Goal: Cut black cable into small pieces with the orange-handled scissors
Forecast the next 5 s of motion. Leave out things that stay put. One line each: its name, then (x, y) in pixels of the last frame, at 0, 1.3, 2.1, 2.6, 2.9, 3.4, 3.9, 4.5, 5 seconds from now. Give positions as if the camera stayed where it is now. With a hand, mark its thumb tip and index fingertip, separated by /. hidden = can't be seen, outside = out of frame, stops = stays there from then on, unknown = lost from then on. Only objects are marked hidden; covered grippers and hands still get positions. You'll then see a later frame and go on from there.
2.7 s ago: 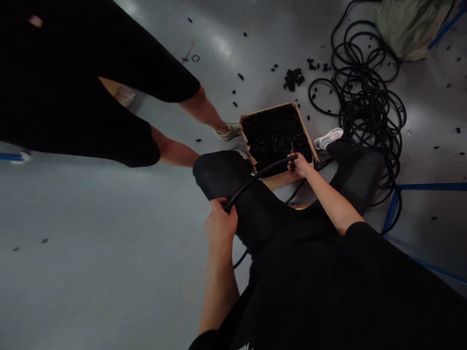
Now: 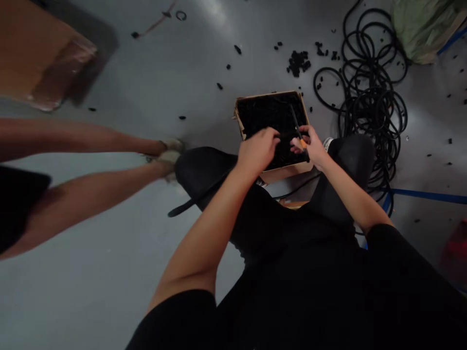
orange-handled scissors: (300, 136) (277, 158) (279, 159) (278, 159) (278, 157) (281, 161) (283, 161) (282, 160) (281, 158)
long black cable: (212, 190) (219, 171) (215, 175) (220, 174) (222, 172) (221, 172) (218, 175) (223, 176) (225, 173)
left hand: (273, 142)/(277, 138) (262, 154)/(267, 156) (263, 158)/(265, 158) (267, 158)/(265, 150) (266, 156)/(266, 149) (268, 156)/(272, 157) (269, 159)/(269, 166) (268, 159)/(266, 151) (270, 155)/(269, 148)
right hand: (285, 138)/(298, 133) (261, 161)/(277, 158) (269, 165)/(280, 159) (262, 163)/(275, 159) (261, 158)/(277, 156) (264, 163)/(279, 158) (265, 164)/(281, 158) (267, 164)/(277, 160) (263, 159)/(277, 160)

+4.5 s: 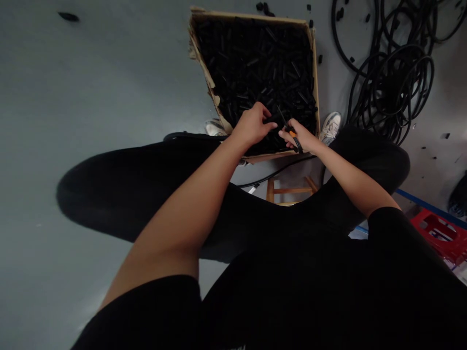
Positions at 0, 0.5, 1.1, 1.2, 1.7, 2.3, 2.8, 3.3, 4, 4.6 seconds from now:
long black cable: (208, 138) (212, 136) (203, 139) (204, 138) (208, 137) (213, 128) (210, 132) (205, 135) (213, 133) (210, 132)
left hand: (272, 126)/(269, 113) (277, 123)/(274, 111) (269, 117)/(270, 121) (272, 118)/(272, 127) (265, 119)/(264, 111) (275, 123)/(274, 113) (274, 120)/(276, 126) (266, 117)/(265, 106) (277, 124)/(275, 116) (273, 123)/(274, 114)

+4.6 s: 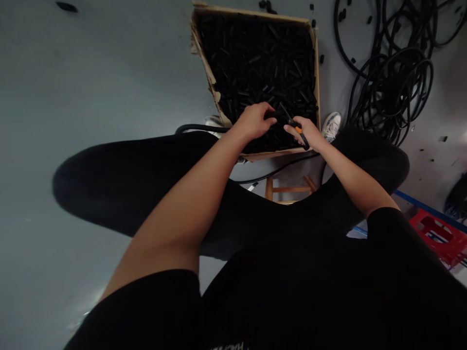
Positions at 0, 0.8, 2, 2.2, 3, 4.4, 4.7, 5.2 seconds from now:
left hand: (274, 121)/(275, 112) (277, 120)/(277, 115) (275, 120)/(273, 107) (279, 123)/(281, 115) (269, 116)/(266, 103) (275, 117)/(275, 110) (271, 112)/(270, 105) (274, 118)/(273, 105)

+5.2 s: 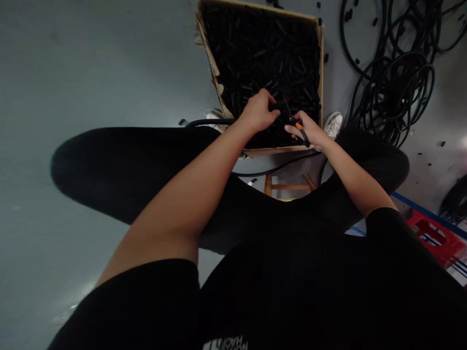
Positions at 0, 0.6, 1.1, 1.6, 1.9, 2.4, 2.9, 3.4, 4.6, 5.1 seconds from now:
long black cable: (216, 122) (216, 114) (213, 129) (214, 122) (218, 108) (218, 119) (221, 123) (214, 120) (217, 123) (222, 121)
left hand: (277, 114)/(277, 101) (282, 115)/(283, 105) (277, 113)/(281, 116) (276, 114)/(278, 108) (278, 116)/(281, 107) (279, 112)/(274, 102) (283, 116)/(284, 106) (279, 113)/(277, 100) (283, 115)/(277, 100) (281, 120)/(281, 112)
right hand: (277, 127)/(292, 122) (278, 112)/(294, 117) (277, 119)/(295, 119) (280, 118)/(298, 120) (281, 122)/(298, 122) (275, 124)/(290, 125) (274, 118)/(292, 121) (278, 120)/(294, 123) (278, 122)/(294, 123) (274, 123)/(292, 125)

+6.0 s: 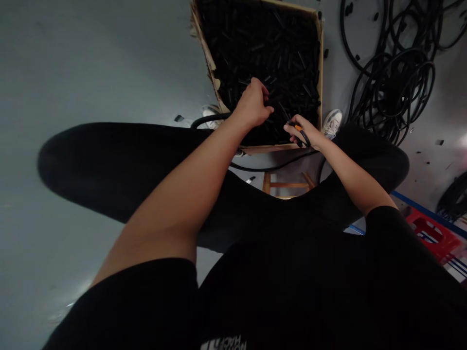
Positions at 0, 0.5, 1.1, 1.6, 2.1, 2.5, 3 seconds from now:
long black cable: (215, 117) (221, 121) (215, 124) (217, 124) (217, 126) (212, 126) (212, 124)
left hand: (277, 110)/(271, 95) (282, 117)/(282, 108) (278, 114)/(279, 116) (279, 114)/(276, 93) (280, 111)/(282, 109) (279, 111)/(278, 119) (276, 105)/(271, 92)

